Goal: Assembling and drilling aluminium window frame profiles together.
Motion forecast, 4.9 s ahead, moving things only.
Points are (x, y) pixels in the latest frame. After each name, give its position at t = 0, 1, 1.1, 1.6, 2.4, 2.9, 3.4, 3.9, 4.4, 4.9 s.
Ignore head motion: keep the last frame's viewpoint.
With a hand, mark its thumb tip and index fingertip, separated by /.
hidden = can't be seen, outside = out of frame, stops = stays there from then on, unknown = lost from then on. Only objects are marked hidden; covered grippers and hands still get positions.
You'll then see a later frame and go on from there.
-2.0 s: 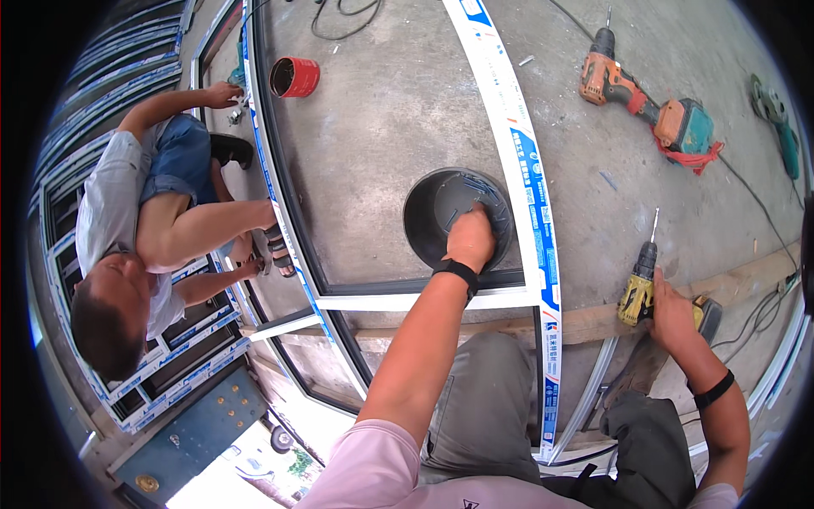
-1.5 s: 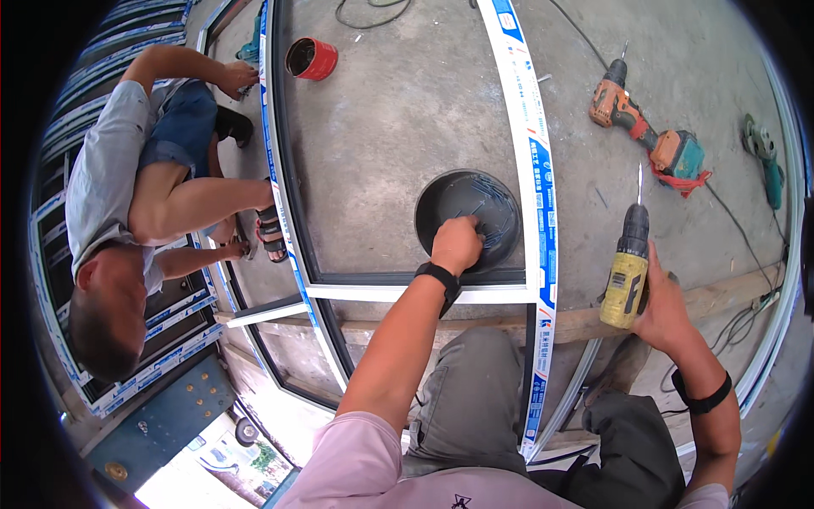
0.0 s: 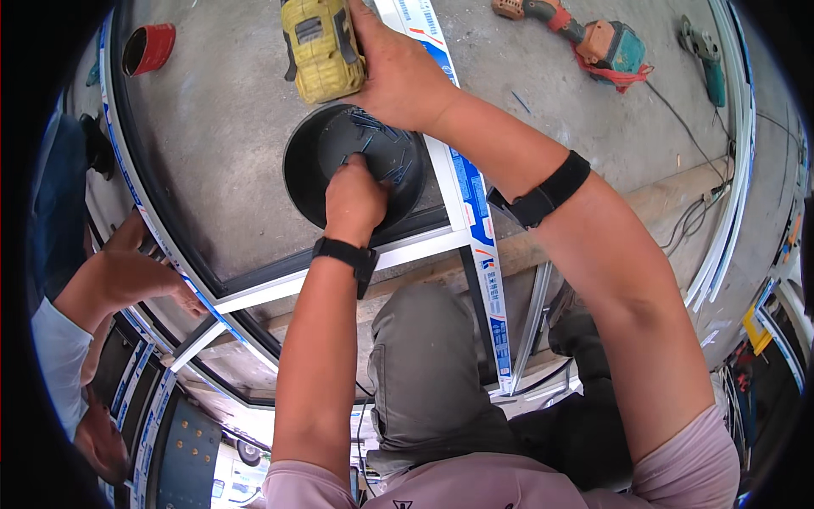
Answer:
left hand: (380, 179)/(360, 168) (472, 250)/(462, 244) (484, 258)/(475, 252) (422, 241)/(426, 246) (416, 248)/(414, 240) (450, 239)/(455, 236) (451, 236)/(457, 233) (440, 256)/(430, 217) (455, 260)/(429, 211) (465, 256)/(430, 205)
right hand: (334, 89)/outside (494, 251)/(490, 242) (504, 254)/(503, 243) (486, 232)/(479, 227) (475, 243)/(467, 239) (483, 233)/(472, 232) (486, 227)/(478, 227) (480, 219)/(479, 223) (479, 226)/(476, 227) (368, 110)/(376, 27)

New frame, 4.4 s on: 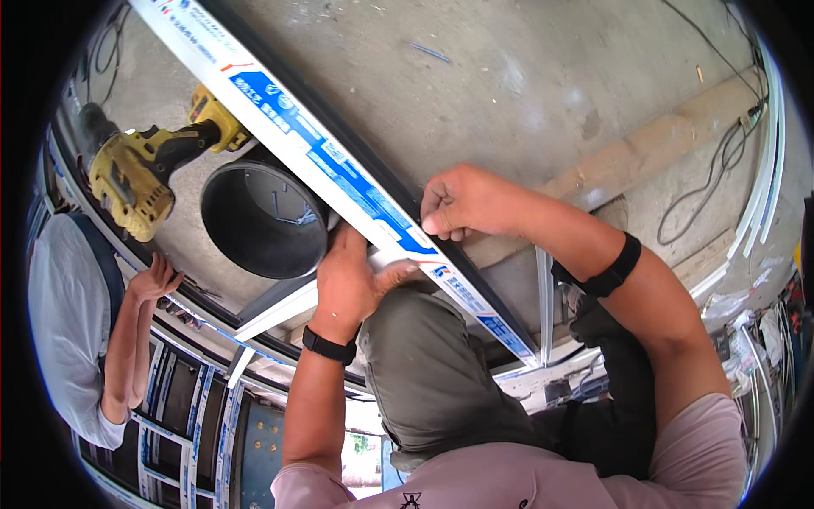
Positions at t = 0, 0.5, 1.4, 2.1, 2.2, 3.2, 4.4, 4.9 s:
yellow cordless drill: (153, 163) (153, 163) (328, 109) (585, 168) (584, 169) (573, 176) (579, 212) (578, 191)
left hand: (413, 267)/(374, 218) (424, 260)/(378, 209) (407, 266)/(370, 234) (378, 264)/(367, 237) (378, 265)/(366, 237) (384, 272)/(373, 240) (383, 273)/(371, 241) (383, 274)/(371, 248)
right hand: (426, 228)/(429, 225) (216, 187)/(159, 130) (149, 149)/(122, 44) (600, 179)/(562, 164) (601, 181)/(562, 166) (595, 197)/(556, 180) (595, 252)/(558, 224) (602, 218)/(560, 190)

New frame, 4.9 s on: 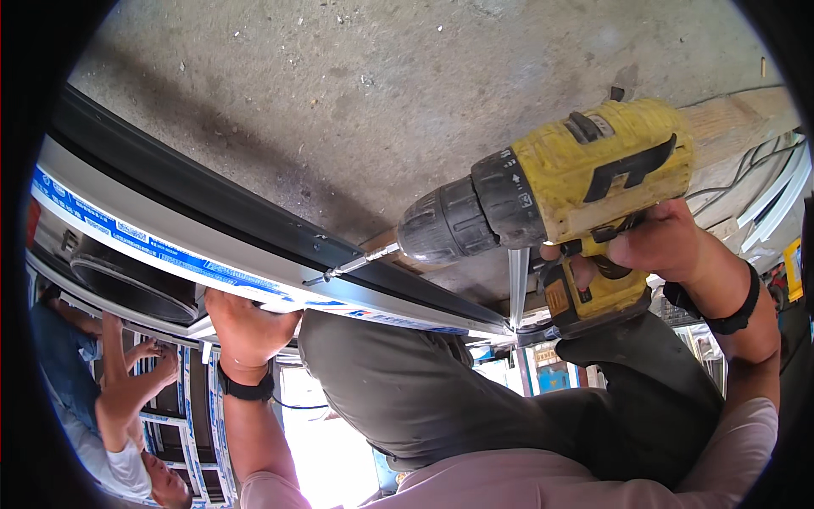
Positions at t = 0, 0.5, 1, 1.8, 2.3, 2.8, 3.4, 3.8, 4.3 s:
yellow cordless drill: (588, 197) (587, 200) (585, 209) (577, 235) (556, 245) (557, 231) (584, 180) (554, 194) (552, 188)
blue screw: (315, 280) (320, 279) (314, 283) (308, 285) (303, 292) (307, 288) hidden hidden hidden
left hand: (301, 289)/(279, 261) (302, 288)/(281, 263) (301, 290)/(277, 264) (298, 291)/(278, 256) (298, 295)/(280, 264) (298, 290)/(288, 263) (295, 279)/(278, 243) stops
right hand: (618, 251)/(557, 187) (615, 258)/(557, 200) (602, 261)/(551, 207) (566, 300)/(531, 273) (545, 309)/(512, 275) (554, 292)/(514, 256) (568, 231)/(534, 177) (540, 241)/(512, 200) (539, 238)/(509, 189)

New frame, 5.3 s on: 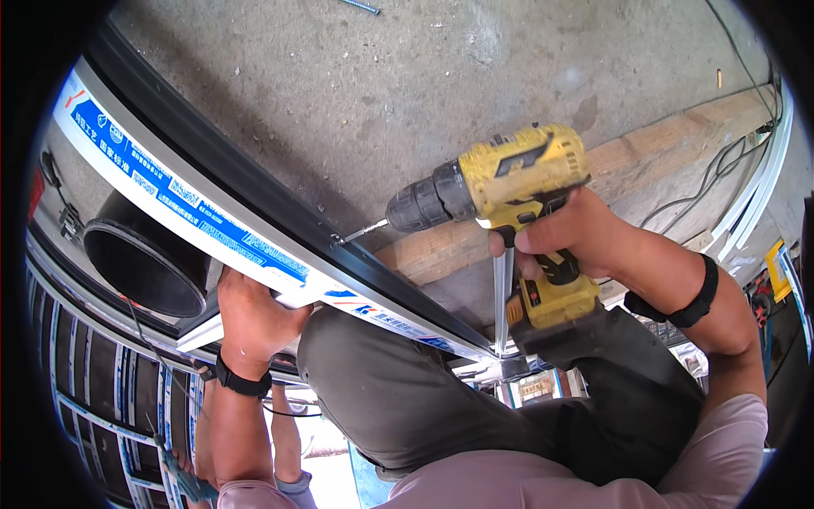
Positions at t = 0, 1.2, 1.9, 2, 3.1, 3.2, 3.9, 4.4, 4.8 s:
yellow cordless drill: (528, 197) (603, 177) (508, 133) stops
orange drill with teal battery: hidden hidden hidden hidden (254, 449) (272, 505) outside outside outside
left hand: (306, 290)/(294, 255) (304, 278)/(290, 240) (313, 263)/(294, 234) (313, 265)/(293, 236) (326, 251)/(304, 216) (327, 242)/(305, 209) outside outside outside
right hand: (522, 243)/(493, 212) (596, 234)/(586, 120) (494, 75)/(383, 37) (480, 56)/(366, 16) (313, 413)/(158, 433) (324, 477)/(200, 497) outside outside outside

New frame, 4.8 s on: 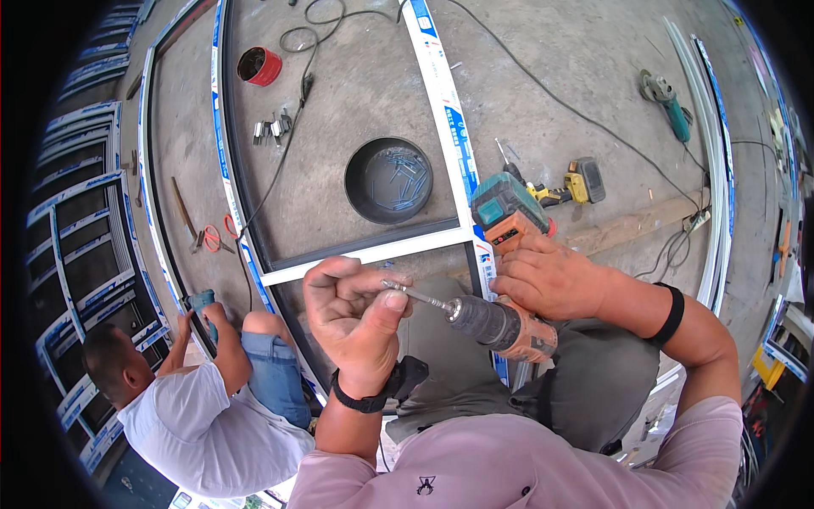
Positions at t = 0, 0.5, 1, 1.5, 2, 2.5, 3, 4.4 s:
yellow cordless drill: (552, 193) (552, 193) (552, 193) (552, 193) (552, 193) (552, 193) (558, 195) (310, 157)
orange drill with teal battery: (515, 305) (521, 304) (616, 266) (614, 279) (606, 281) (600, 289) (604, 293) (600, 281)
left hand: (390, 293)/(364, 270) (370, 277)/(380, 269) (384, 241)/(375, 218) (375, 227)/(366, 213) (375, 224)/(366, 218) (386, 225)/(371, 217) (534, 210)/(532, 185) (310, 148)/(320, 161)
right hand: (516, 298)/(500, 285) (522, 295)/(508, 281) (613, 294)/(609, 260) (617, 295)/(620, 277) (610, 296)/(615, 284) (609, 297)/(612, 287) (613, 301)/(614, 290) (607, 292)/(617, 278)

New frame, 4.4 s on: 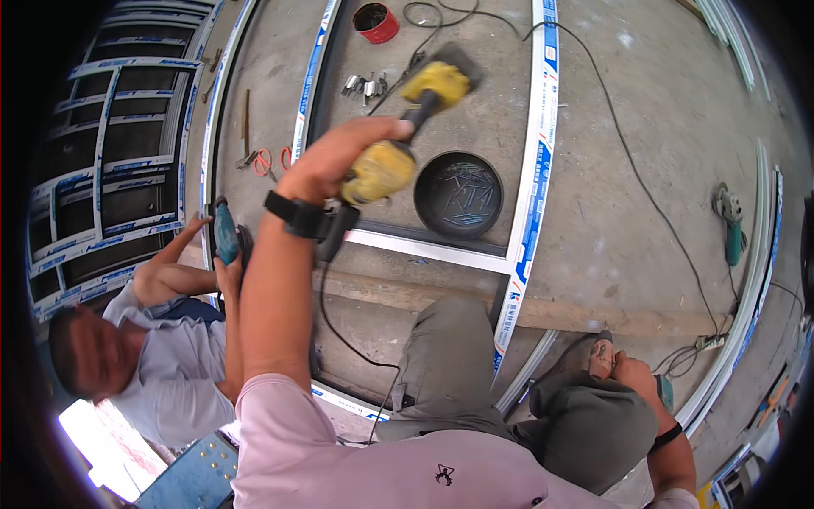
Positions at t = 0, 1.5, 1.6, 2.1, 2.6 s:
yellow cordless drill: (404, 134) (363, 150) stops
black bucket of screws: (458, 195) (445, 194) (444, 195) (407, 222) (334, 403)
left hand: (408, 125)/(410, 141) (420, 203)/(398, 198) (424, 205)/(414, 208) (376, 244)/(378, 237) (308, 435)/(307, 420)

